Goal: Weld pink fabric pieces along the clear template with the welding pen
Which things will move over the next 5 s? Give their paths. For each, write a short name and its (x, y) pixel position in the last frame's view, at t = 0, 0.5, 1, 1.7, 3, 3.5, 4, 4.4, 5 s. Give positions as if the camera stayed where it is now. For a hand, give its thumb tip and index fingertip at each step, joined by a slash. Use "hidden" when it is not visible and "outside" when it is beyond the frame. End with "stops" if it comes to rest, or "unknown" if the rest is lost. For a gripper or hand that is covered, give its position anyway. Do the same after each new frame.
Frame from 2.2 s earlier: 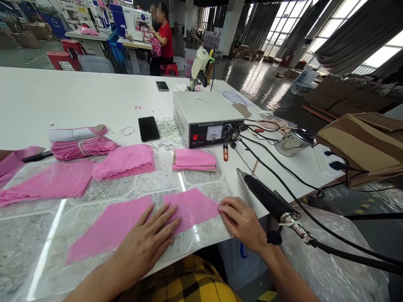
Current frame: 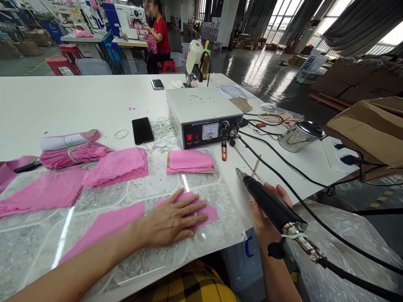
black welding pen with metal tip: (275, 211) (325, 219) (314, 229) (310, 229) (310, 233) (310, 233) (253, 238) (222, 252) (212, 252)
left hand: (194, 234)/(209, 218) (196, 236)/(209, 217) (196, 237)/(209, 219) (197, 237)/(209, 219) (190, 246)/(202, 222) (184, 237)/(198, 219) (145, 249)/(166, 236) (148, 245)/(168, 235) (149, 247)/(167, 235)
right hand: (251, 199)/(276, 186) (318, 207)/(300, 192) (299, 220)/(287, 211) (291, 224)/(282, 211) (289, 227)/(280, 212) (295, 228)/(285, 214) (267, 240)/(246, 218) (222, 256)/(207, 234) (210, 258)/(196, 238)

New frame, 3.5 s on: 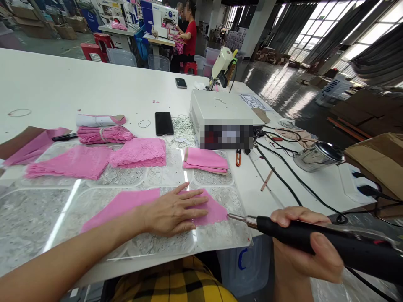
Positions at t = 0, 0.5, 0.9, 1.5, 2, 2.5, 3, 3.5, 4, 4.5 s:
black welding pen with metal tip: (331, 243) (274, 237) (248, 240) (239, 238) (237, 241) (210, 242) (201, 237) (201, 237) (192, 239) (184, 233)
left hand: (195, 227)/(209, 213) (157, 229)/(177, 222) (160, 227)/(178, 222) (161, 229)/(178, 222) (157, 227)/(177, 215) (127, 240)/(146, 224) (124, 242)/(143, 227) (124, 249)/(144, 226) (124, 251)/(143, 227) (77, 239)/(109, 223)
right hand: (313, 237)/(305, 222) (288, 240)/(266, 218) (246, 243)/(232, 223) (235, 244)/(221, 224) (231, 240)/(222, 224) (207, 242)/(199, 223) (200, 239)/(191, 222) (200, 235)/(193, 220) (190, 235)/(185, 224) (194, 227)/(191, 216)

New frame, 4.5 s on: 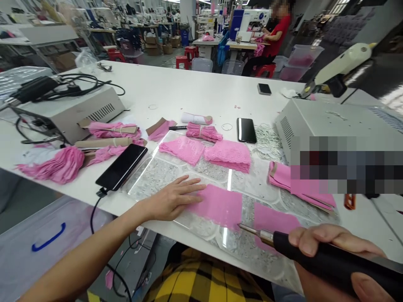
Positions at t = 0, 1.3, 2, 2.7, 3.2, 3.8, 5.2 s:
black welding pen with metal tip: (346, 267) (229, 217) (249, 211) (236, 206) (273, 198) (275, 185) (348, 209)
left hand: (186, 203)/(205, 201) (174, 201)/(192, 206) (171, 202)/(185, 205) (170, 204)/(185, 206) (171, 203)/(187, 204) (197, 208)/(208, 206) (195, 206)/(209, 206)
right hand: (352, 265)/(337, 248) (221, 214)/(216, 200) (233, 204)/(231, 192) (220, 198)/(217, 188) (251, 184)/(248, 176) (253, 175)/(251, 168) (312, 194)/(309, 187)

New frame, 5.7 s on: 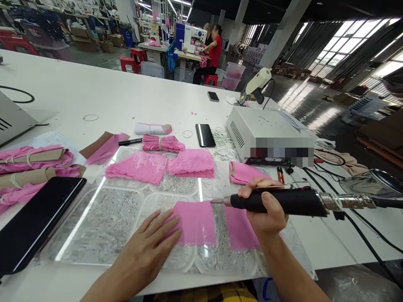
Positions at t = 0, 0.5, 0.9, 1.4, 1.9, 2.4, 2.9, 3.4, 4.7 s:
black welding pen with metal tip: (286, 201) (287, 202) (301, 206) (297, 210) (306, 212) (302, 215) (304, 209) (266, 199) (246, 196)
left hand: (167, 241)/(184, 232) (167, 240)/(183, 233) (166, 241)/(184, 232) (167, 241)/(184, 233) (167, 242)/(183, 233) (167, 242)/(185, 233) (155, 245)/(173, 234) (151, 251)/(167, 241) (148, 255)/(164, 245)
right hand: (263, 194)/(260, 189) (262, 193)/(260, 190) (275, 199)/(271, 191) (274, 206)/(268, 198) (282, 211)/(272, 203) (280, 219)/(268, 208) (277, 203)/(269, 195) (241, 191)/(238, 187) (223, 190)/(221, 187)

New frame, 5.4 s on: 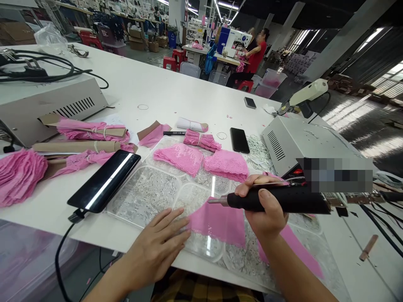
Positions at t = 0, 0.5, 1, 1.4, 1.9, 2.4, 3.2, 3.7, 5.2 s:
black welding pen with metal tip: (287, 200) (280, 199) (274, 205) (305, 206) outside outside outside outside (389, 234)
left hand: (177, 240)/(192, 233) (177, 241)/(192, 234) (175, 246)/(192, 239) (172, 244)/(193, 237) (257, 261)/(270, 257) (282, 257)/(289, 248) (301, 271)/(297, 247) (299, 271)/(298, 248) (299, 274)/(294, 244)
right hand: (259, 189)/(257, 186) (254, 190)/(253, 187) (249, 195)/(247, 192) (277, 196)/(271, 189) (378, 225)/(369, 217) outside/(393, 224) outside outside (345, 215)/(341, 214)

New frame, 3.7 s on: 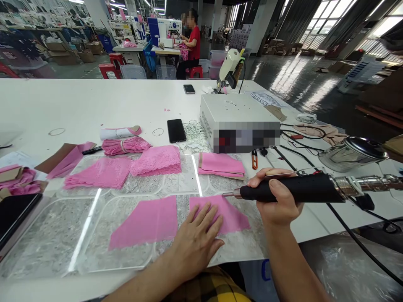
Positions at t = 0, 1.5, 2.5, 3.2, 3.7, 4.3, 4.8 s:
black welding pen with metal tip: (299, 189) (241, 186) (248, 194) (249, 200) (319, 198) (292, 200) (287, 198)
left hand: (224, 241)/(225, 219) (226, 243)/(222, 216) (195, 260)/(201, 249) (193, 261)/(200, 246) (192, 247)/(201, 232) (196, 249)/(202, 230) (196, 250)/(201, 231)
right hand: (271, 182)/(268, 177) (218, 181)/(217, 181) (224, 191)/(222, 189) (226, 202)/(223, 197) (291, 189)/(287, 185) (264, 190)/(262, 186) (260, 188)/(260, 188)

